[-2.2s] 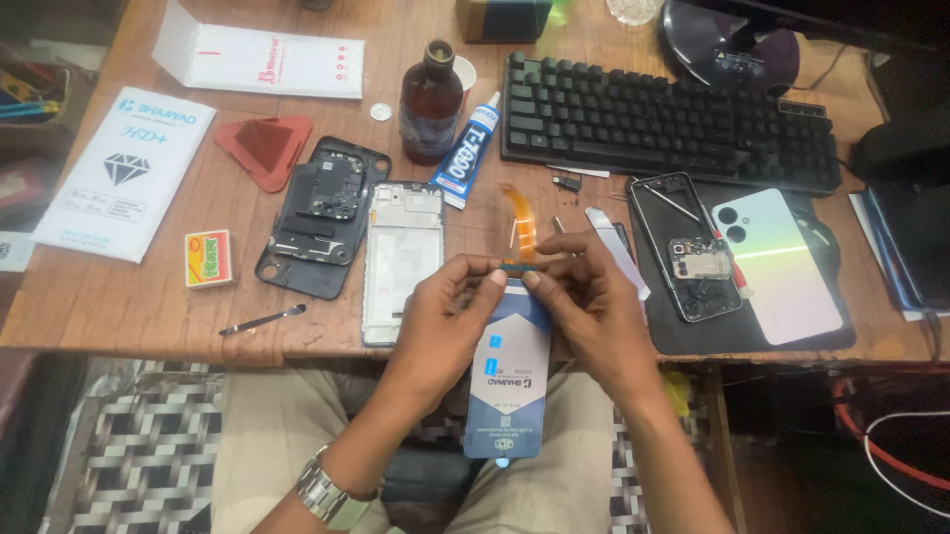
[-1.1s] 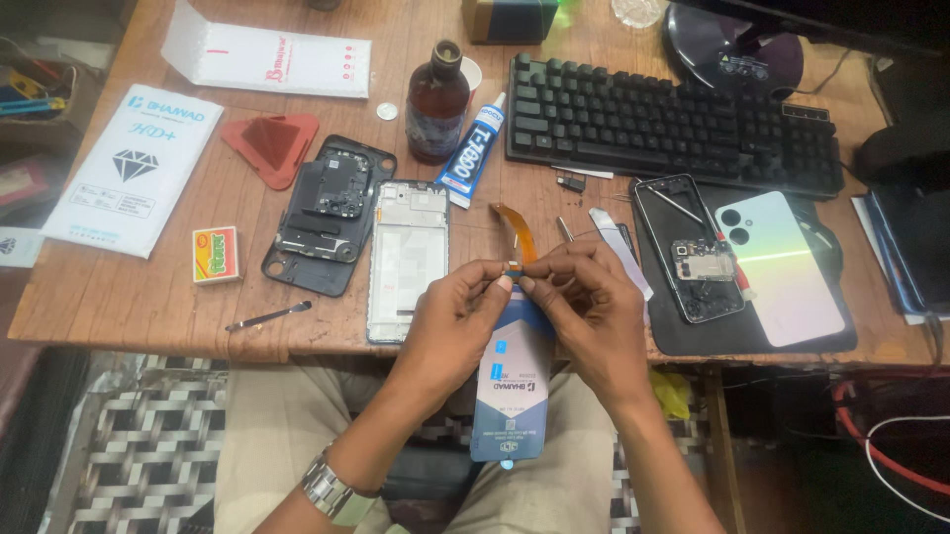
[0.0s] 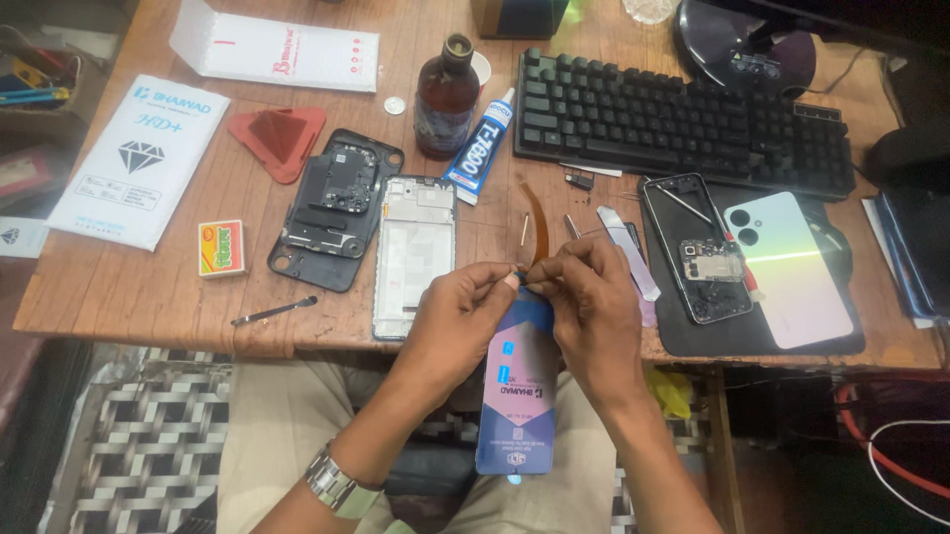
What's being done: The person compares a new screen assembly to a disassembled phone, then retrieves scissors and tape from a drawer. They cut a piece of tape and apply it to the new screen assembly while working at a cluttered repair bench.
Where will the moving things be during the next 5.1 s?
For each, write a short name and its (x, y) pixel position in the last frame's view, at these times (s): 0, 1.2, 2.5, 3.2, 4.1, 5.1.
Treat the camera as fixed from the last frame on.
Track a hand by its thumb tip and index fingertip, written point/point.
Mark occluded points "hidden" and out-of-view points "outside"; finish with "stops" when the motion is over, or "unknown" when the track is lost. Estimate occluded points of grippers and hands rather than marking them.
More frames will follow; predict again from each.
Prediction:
blue phone screen assembly with flex cable: (518, 380) (525, 375) (530, 357) (536, 340) (534, 336) (530, 321)
left hand: (514, 281)/(530, 280) (513, 278)/(522, 275) (510, 265)/(518, 258) (523, 250)/(536, 244) (518, 267)/(509, 210) (518, 282)/(503, 197)
right hand: (543, 284)/(538, 272) (531, 279)/(533, 273) (895, 303)/(904, 298) (562, 243)/(556, 208) (555, 280)/(543, 252) (552, 290)/(538, 257)

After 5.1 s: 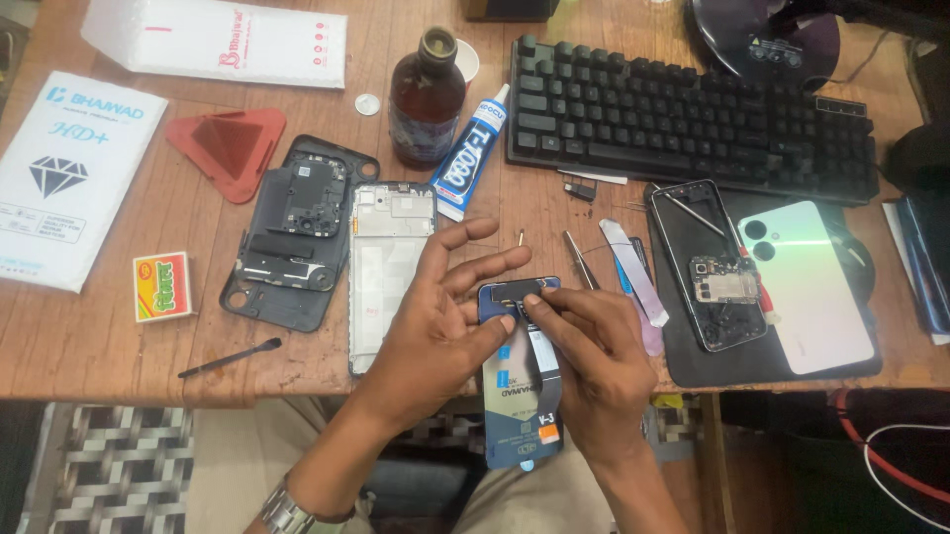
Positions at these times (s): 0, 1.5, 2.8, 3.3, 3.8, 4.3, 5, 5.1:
blue phone screen assembly with flex cable: (521, 371) (520, 376) (525, 387) (521, 383) (493, 371) (484, 357) (510, 340) (515, 336)
left hand: (507, 327)/(490, 225) (504, 297)/(482, 222) (503, 300)/(482, 211) (498, 301)/(478, 206) (462, 287)/(436, 200) (446, 270)/(413, 182) (478, 255)/(453, 165) (484, 251)/(462, 164)
right hand: (545, 330)/(530, 298) (540, 330)/(526, 302) (547, 298)/(571, 244) (536, 298)/(564, 246) (549, 258)/(548, 241) (520, 231)/(535, 227) (912, 246)/(906, 262) (928, 228)/(933, 226)

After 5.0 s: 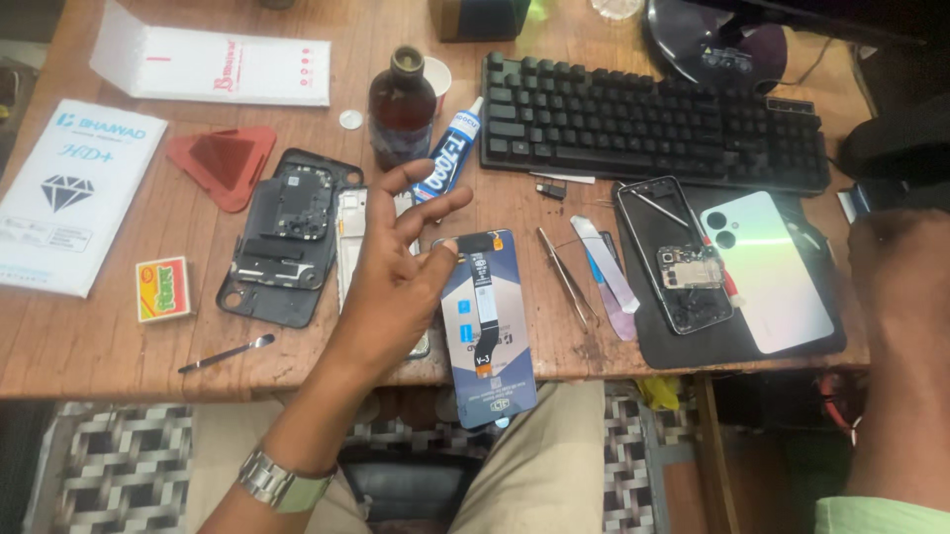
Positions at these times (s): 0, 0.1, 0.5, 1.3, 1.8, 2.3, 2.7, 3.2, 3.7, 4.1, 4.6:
blue phone screen assembly with flex cable: (484, 328) (488, 325) (508, 354) (477, 327) (489, 322) (485, 322) (483, 315) (495, 315) (491, 310) stops
left hand: (451, 251)/(424, 172) (456, 248)/(432, 170) (481, 271)/(459, 177) (471, 255)/(452, 204) (481, 249)/(468, 204) (469, 251)/(461, 207) (452, 242)/(440, 206) (443, 242)/(434, 207) (246, 313)/(192, 240) (254, 336)/(203, 275) (281, 338)/(233, 279)
right hand: (861, 230)/(857, 245) (869, 211)/(874, 209) (587, 266)/(580, 249) (522, 259)/(519, 242) (539, 268)/(537, 248) (518, 250)/(530, 215) (523, 261)/(531, 226) (534, 325)/(533, 306) (524, 320)/(526, 304) stops

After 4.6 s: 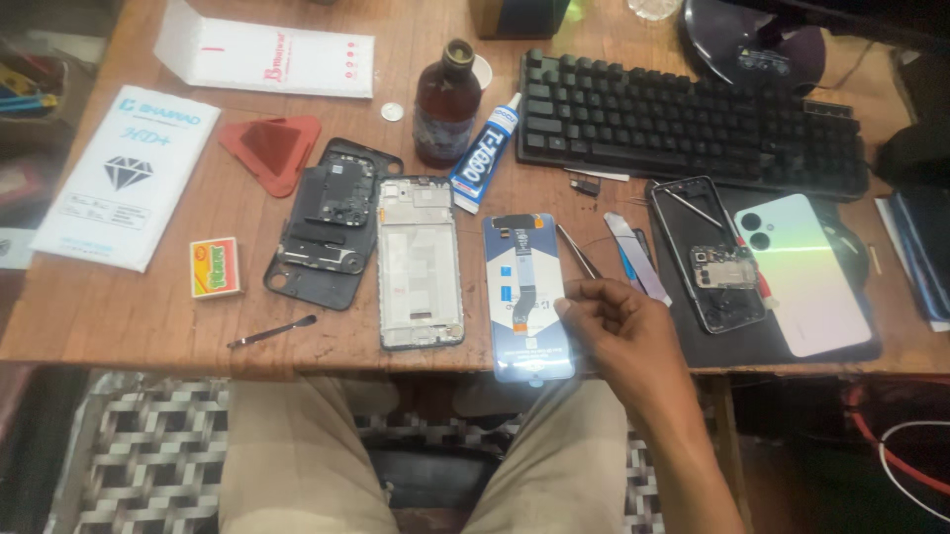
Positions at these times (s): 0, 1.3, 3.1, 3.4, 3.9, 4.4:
wooden drawer: hidden hidden hidden hidden (439, 383) (418, 450)
left hand: (342, 318)/(298, 260) (374, 339)/(328, 286) (507, 440)/(499, 419) (416, 426)/(404, 404) (336, 379)/(313, 355) (297, 420)/(280, 395)
right hand: (559, 306)/(559, 296) (562, 305)/(561, 294) (639, 469)/(650, 448) (433, 409)/(456, 356) (440, 415)/(431, 377) outside

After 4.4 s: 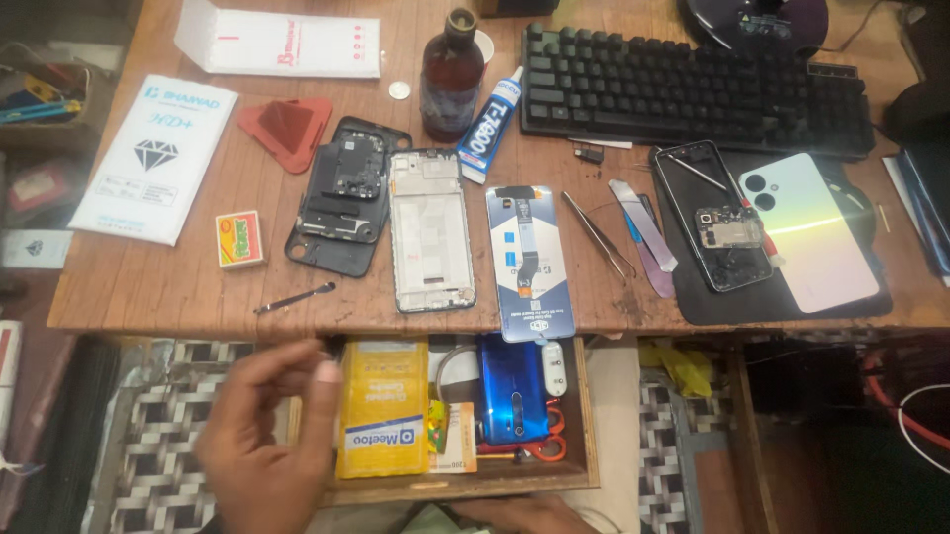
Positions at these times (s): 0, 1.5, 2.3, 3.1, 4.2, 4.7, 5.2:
orange-handled scissors: (537, 442) (537, 442) (506, 444) (566, 451) (554, 423) (554, 422) (543, 416)
yellow Meetoo packet: (383, 406) (362, 385) (392, 388) (401, 405) (367, 397) (365, 402) (360, 402)
folded orange banknote: (456, 439) (456, 439) (415, 432) (449, 432) (461, 446) stops
left hand: (333, 373)/(317, 350) (485, 481)/(462, 377) (421, 430)/(427, 369) (440, 408)/(436, 369) (456, 417)/(456, 406) (454, 378)/(449, 362) (450, 375)/(433, 362)
right hand: (485, 527)/(466, 514) (515, 440)/(506, 406) (554, 446)/(544, 439) (614, 469)/(566, 423) (590, 461)/(569, 408) (574, 458)/(558, 402) (552, 454)/(551, 403)

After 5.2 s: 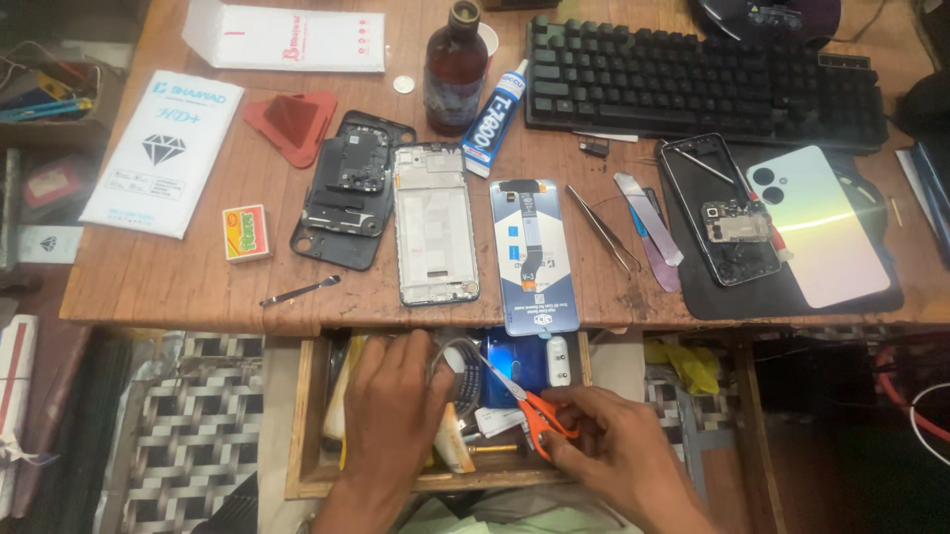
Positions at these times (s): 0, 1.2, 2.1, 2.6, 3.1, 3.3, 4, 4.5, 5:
orange-handled scissors: (533, 405) (474, 363) (490, 374) (490, 374) (477, 357) (473, 350) (482, 355) (485, 358) (496, 366)
roll of clear tape: (456, 377) (491, 421) (512, 423) (517, 422) (542, 391) (543, 388) (542, 394) (547, 399) (528, 366)
yellow Meetoo packet: (353, 395) (379, 400) stops
left hand: (444, 368)/(427, 355) (510, 473)/(486, 386) (506, 459)/(508, 437) (519, 451)/(512, 434) (520, 418)/(519, 409) (526, 408)/(523, 402) (526, 429)/(527, 408) (537, 444)/(534, 415) (551, 418)/(540, 381)
right hand: (546, 445)/(546, 395) (544, 405)/(529, 361) (556, 413)/(545, 348) (570, 413)/(545, 348) (583, 386)/(571, 317) (575, 383)/(570, 317) (569, 386)/(569, 323) (574, 386)/(571, 324) (582, 420)/(592, 370)

